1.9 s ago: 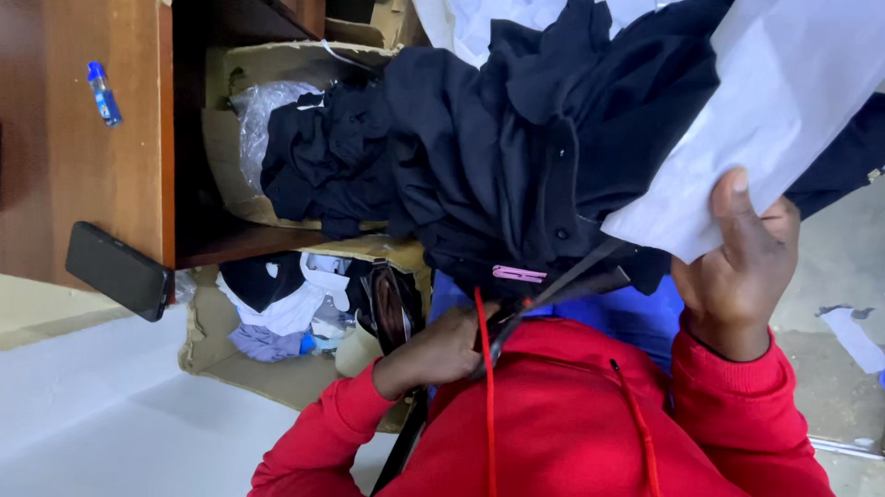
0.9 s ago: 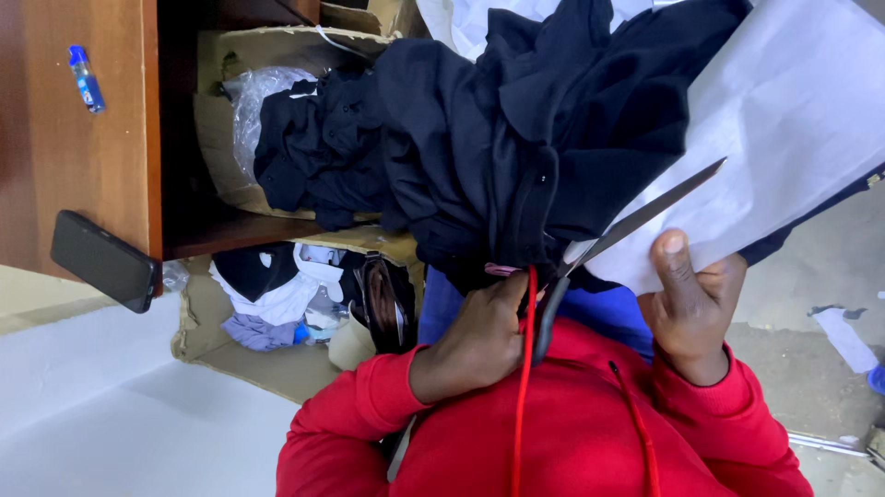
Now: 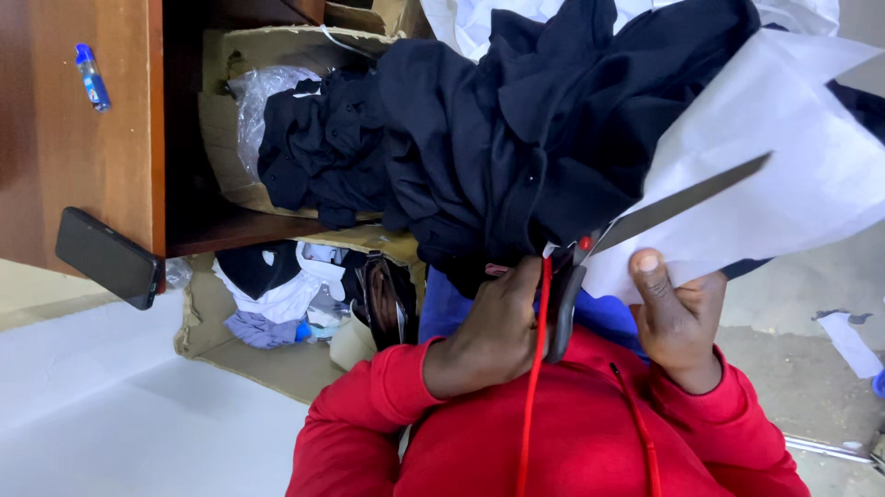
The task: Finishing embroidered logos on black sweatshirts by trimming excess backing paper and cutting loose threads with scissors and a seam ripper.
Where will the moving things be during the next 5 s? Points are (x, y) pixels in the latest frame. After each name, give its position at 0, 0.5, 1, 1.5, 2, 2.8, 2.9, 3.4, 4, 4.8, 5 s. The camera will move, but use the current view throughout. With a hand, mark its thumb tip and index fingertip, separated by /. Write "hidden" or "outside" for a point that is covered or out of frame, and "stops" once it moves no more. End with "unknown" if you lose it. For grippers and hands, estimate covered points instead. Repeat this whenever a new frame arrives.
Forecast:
large scissors with red pivot: (585, 244) (589, 239) (568, 249) (544, 263) (521, 289) (515, 269) (515, 272) (515, 279) (510, 284) (511, 275) (501, 300)
white backing paper: (754, 166) (744, 181) (734, 211) (762, 211) (764, 207) (682, 220) (681, 219) (661, 255) (695, 262) (825, 216) (795, 144)
black sweatshirt with white backing: (622, 110) (627, 113) (654, 121) (672, 124) (675, 119) (649, 117) (648, 117) (655, 130) (662, 134) (685, 119) (667, 87)
left hand: (563, 313)/(561, 269) (556, 312)/(561, 278) (522, 291)/(510, 241) (462, 301)/(467, 278) (475, 323)/(479, 296) (465, 317)/(468, 299) (472, 314)/(461, 308) (442, 322)/(453, 298) (428, 318)/(428, 302) (449, 316)/(456, 289) (480, 366)/(470, 312)
right hand: (645, 250)/(629, 276) (642, 256)/(628, 278) (682, 284)/(718, 242) (687, 253)/(696, 235) (722, 229)/(729, 285) (619, 257)/(618, 248) (618, 258)/(628, 283) (613, 275)/(597, 259) (763, 231)/(716, 227) (803, 245)/(787, 231) (757, 219)/(752, 181)

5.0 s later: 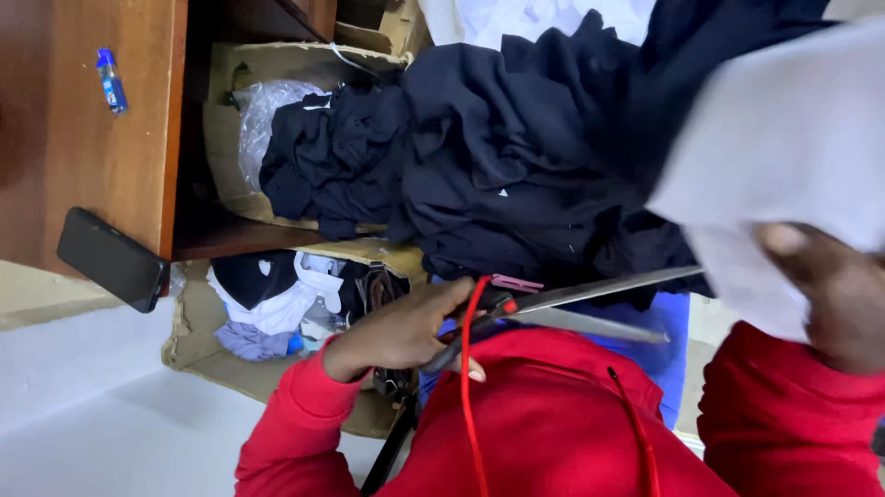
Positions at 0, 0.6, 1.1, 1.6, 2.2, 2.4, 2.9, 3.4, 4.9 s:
large scissors with red pivot: (509, 306) (508, 308) (581, 109) (599, 50) (575, 95) (530, 206) (493, 313) (517, 291) (538, 280)
white backing paper: (781, 166) (750, 220) (688, 251) (691, 249) (676, 216) (707, 203) (705, 215) (671, 258) (626, 305)
black sweatshirt with white backing: (664, 110) (682, 123) (690, 121) (701, 109) (650, 87) (661, 86) (647, 107) (633, 126) (646, 147)
left hand: (489, 370)/(478, 318) (481, 358)/(505, 309) (597, 221)/(565, 174) (630, 156)/(608, 132) (568, 176)/(544, 150) (530, 265)/(512, 253) (471, 361)/(467, 339) (483, 336)/(474, 327) (482, 316)/(487, 280)
right hand: (748, 235)/(743, 200) (750, 285)/(795, 148) (650, 325)/(681, 250) (654, 321)/(694, 232) (673, 280)/(712, 168) (688, 273)/(716, 150) (687, 290)/(686, 252) (609, 320)/(639, 260) (622, 312)/(596, 251)

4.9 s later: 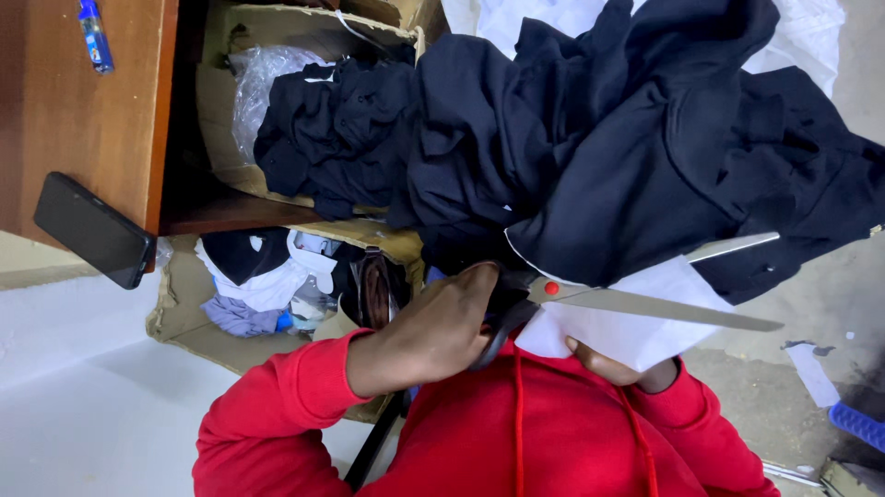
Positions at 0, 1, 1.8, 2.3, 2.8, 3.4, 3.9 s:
large scissors with red pivot: (552, 289) (550, 194) (577, 158) (577, 245) (566, 303) (515, 323) (532, 312)
white backing paper: (636, 318) (645, 380) (620, 355) (696, 330) (631, 404) (679, 329) (657, 343)
black sweatshirt with white backing: (678, 159) (733, 179) (733, 179) (730, 187) (721, 178) (706, 153) (705, 159)
left hand: (492, 322)/(499, 285) (583, 276)/(561, 217) (595, 233)/(565, 224) (587, 305)/(577, 286) (570, 357)/(554, 326) (481, 369)/(470, 351) (496, 361)/(502, 327)
right hand: (631, 325)/(608, 259) (711, 348)/(703, 301) (650, 323)/(658, 331) (625, 317)/(630, 310) (644, 308)/(628, 305) (692, 244)/(662, 246) (684, 267)/(648, 275)

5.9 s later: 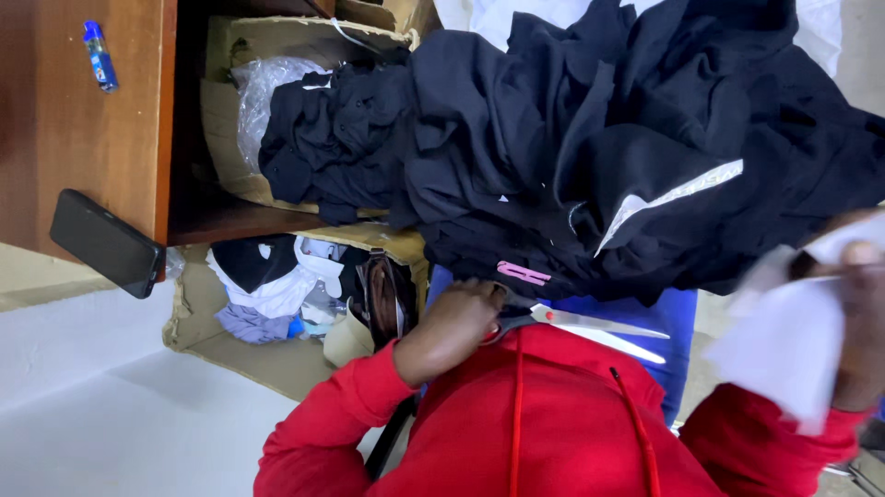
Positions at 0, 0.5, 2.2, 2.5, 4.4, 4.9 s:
white backing paper: (788, 338) (676, 379) hidden hidden hidden hidden
pink thread snips: (523, 272) (523, 272) (523, 272) (523, 272) (473, 185) (523, 236)
black sweatshirt with school logo: hidden hidden (593, 155) (593, 155) (606, 168) (592, 179)
left hand: (491, 324)/(499, 303) (600, 372)/(601, 249) (391, 90)/(399, 92) (515, 204)/(509, 207) (500, 177)/(502, 165) (558, 240)/(542, 167)
right hand: (851, 255)/(838, 282) (687, 283)/(670, 292) outside (642, 150)/(629, 113) (735, 214)/(762, 186) (651, 258)/(665, 216)

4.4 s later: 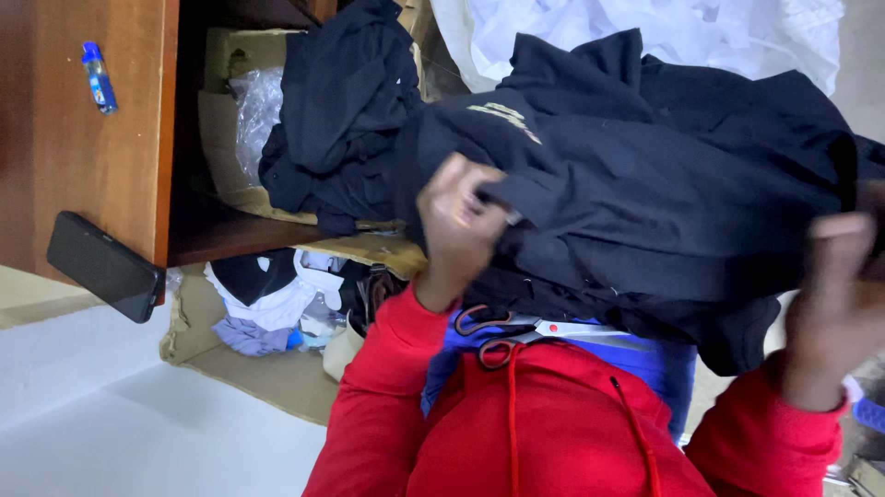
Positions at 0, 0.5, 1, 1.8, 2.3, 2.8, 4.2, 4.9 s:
pink thread snips: (477, 204) (528, 257) (498, 313) (468, 303) (569, 289) (486, 235) (573, 287) (525, 295)
black sweatshirt with school logo: (608, 186) (596, 197) (605, 208) (609, 197) (588, 202) (595, 204) (587, 201) (584, 204)
left hand: (505, 198)/(507, 186) (564, 261)/(549, 190) (503, 257)/(531, 247) (521, 308)/(539, 290) (599, 262)/(614, 249) (526, 240)/(505, 195) (577, 294)/(586, 266) (580, 299)/(555, 231)
right hand: (741, 237)/(767, 210) (658, 281)/(670, 238) (731, 281)/(722, 286) (618, 281)/(625, 252) (643, 266)/(640, 231) (650, 248)/(660, 211) (630, 270)/(649, 236) (627, 272)/(647, 233)

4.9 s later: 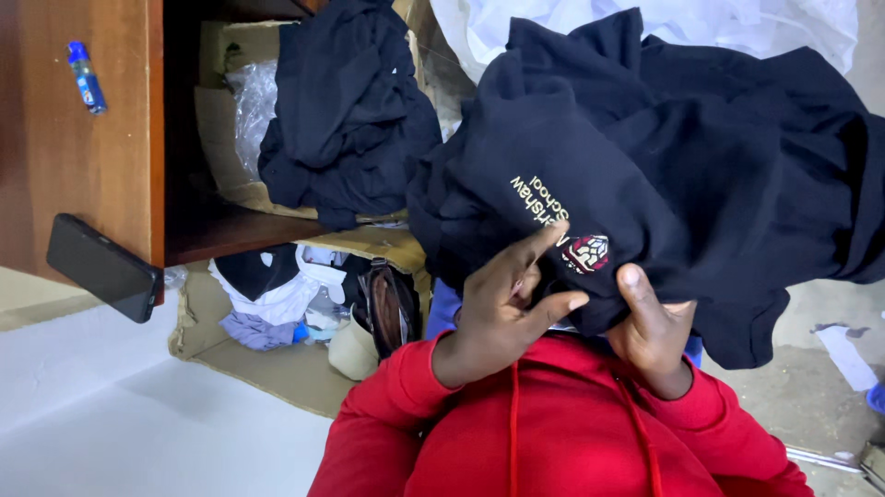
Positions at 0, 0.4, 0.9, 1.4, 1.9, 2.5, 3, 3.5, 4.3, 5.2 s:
pink thread snips: (523, 287) (509, 241) (547, 261) (578, 276) (578, 279) (569, 287) stops
left hand: (580, 291)/(552, 221) (567, 258)/(566, 258) (539, 277)/(536, 229) (580, 286)/(575, 262) (582, 286)/(587, 266) (579, 292)/(581, 255) stops
right hand: (631, 262)/(652, 220) (641, 261)/(658, 221) (657, 253)/(674, 213) (656, 250)/(669, 214) (649, 254)/(664, 218) (637, 260)/(658, 220) (644, 268)/(662, 231) (637, 267)/(649, 236) (641, 267)/(662, 230) (650, 266)/(679, 227)

